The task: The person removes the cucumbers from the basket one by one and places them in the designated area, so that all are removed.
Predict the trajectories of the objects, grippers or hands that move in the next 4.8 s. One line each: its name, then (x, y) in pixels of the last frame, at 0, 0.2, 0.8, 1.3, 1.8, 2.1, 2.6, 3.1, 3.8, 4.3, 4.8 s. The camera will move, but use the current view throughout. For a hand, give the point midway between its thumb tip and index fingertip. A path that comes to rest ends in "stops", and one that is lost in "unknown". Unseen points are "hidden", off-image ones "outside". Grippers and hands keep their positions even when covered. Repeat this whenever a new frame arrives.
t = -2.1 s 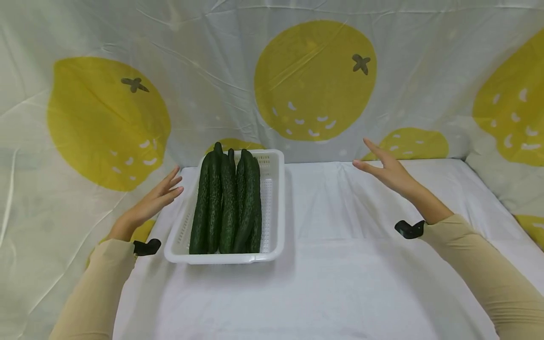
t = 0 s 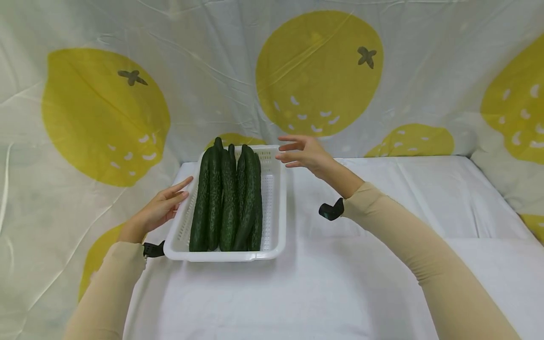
curved dark green cucumber: (251, 196) (251, 196) (251, 196) (251, 196) (251, 196) (249, 196) (250, 195) (251, 196) (252, 194) (253, 190) (262, 189)
right hand: (273, 147) (265, 149) (248, 158) (242, 164) (239, 170) (239, 173) (238, 175) (240, 176) (241, 171) (244, 164) (255, 161)

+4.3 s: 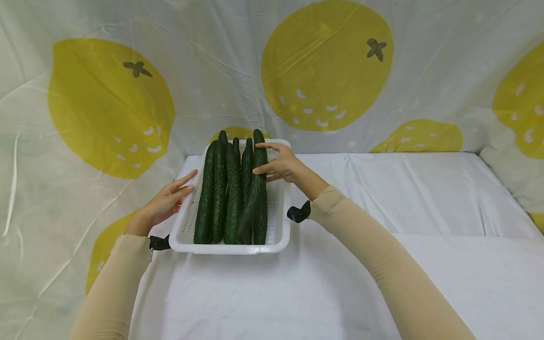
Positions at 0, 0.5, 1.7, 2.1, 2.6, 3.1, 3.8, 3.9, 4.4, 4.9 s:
curved dark green cucumber: (258, 185) (267, 184) (305, 186) (312, 195) (316, 202) (317, 207) stops
right hand: (249, 158) (261, 156) (299, 157) (304, 166) (306, 175) (306, 183) (304, 185) stops

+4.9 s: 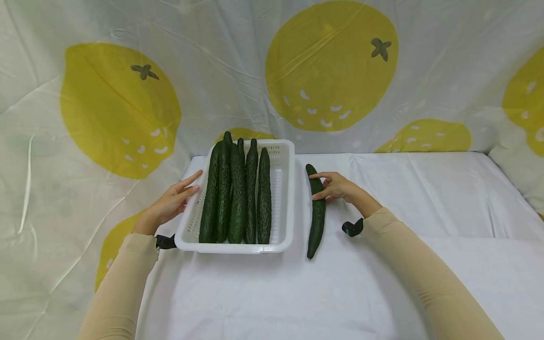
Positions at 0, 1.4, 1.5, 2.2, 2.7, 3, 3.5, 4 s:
right hand: (306, 188) (297, 153) (290, 152) (257, 160) (250, 165) (252, 168) (253, 171) (252, 172)

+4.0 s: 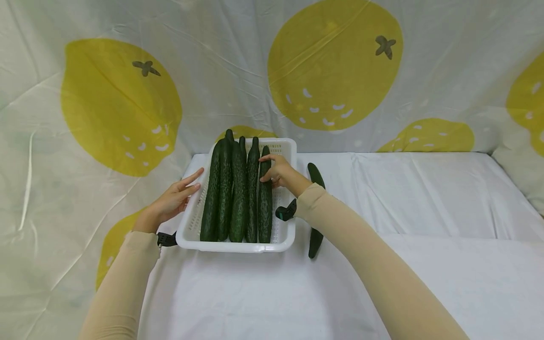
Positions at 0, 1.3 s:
straight dark green cucumber: (265, 195) (272, 178)
right hand: (254, 171) (262, 143)

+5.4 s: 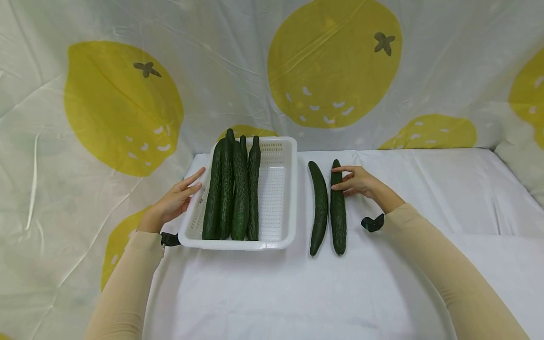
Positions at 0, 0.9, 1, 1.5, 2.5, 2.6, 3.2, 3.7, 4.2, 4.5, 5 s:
right hand: (328, 179) (331, 165) (330, 159) (302, 144) (249, 154) (245, 157) (233, 167) (229, 172) stops

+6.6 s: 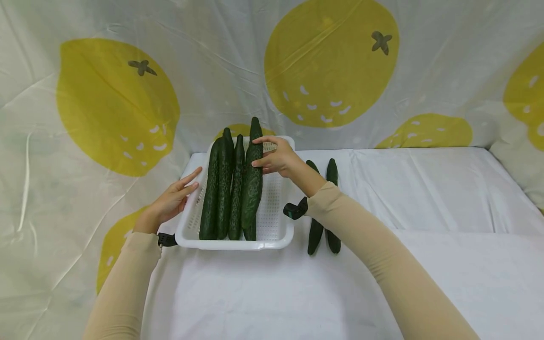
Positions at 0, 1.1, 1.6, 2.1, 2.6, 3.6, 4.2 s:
thick bumpy green cucumber: (253, 174) (288, 175) (310, 184) (332, 193) (350, 198) (355, 203) (354, 204)
right hand: (246, 152) (282, 149) (303, 160) (324, 170) (341, 177) (346, 184) (345, 184)

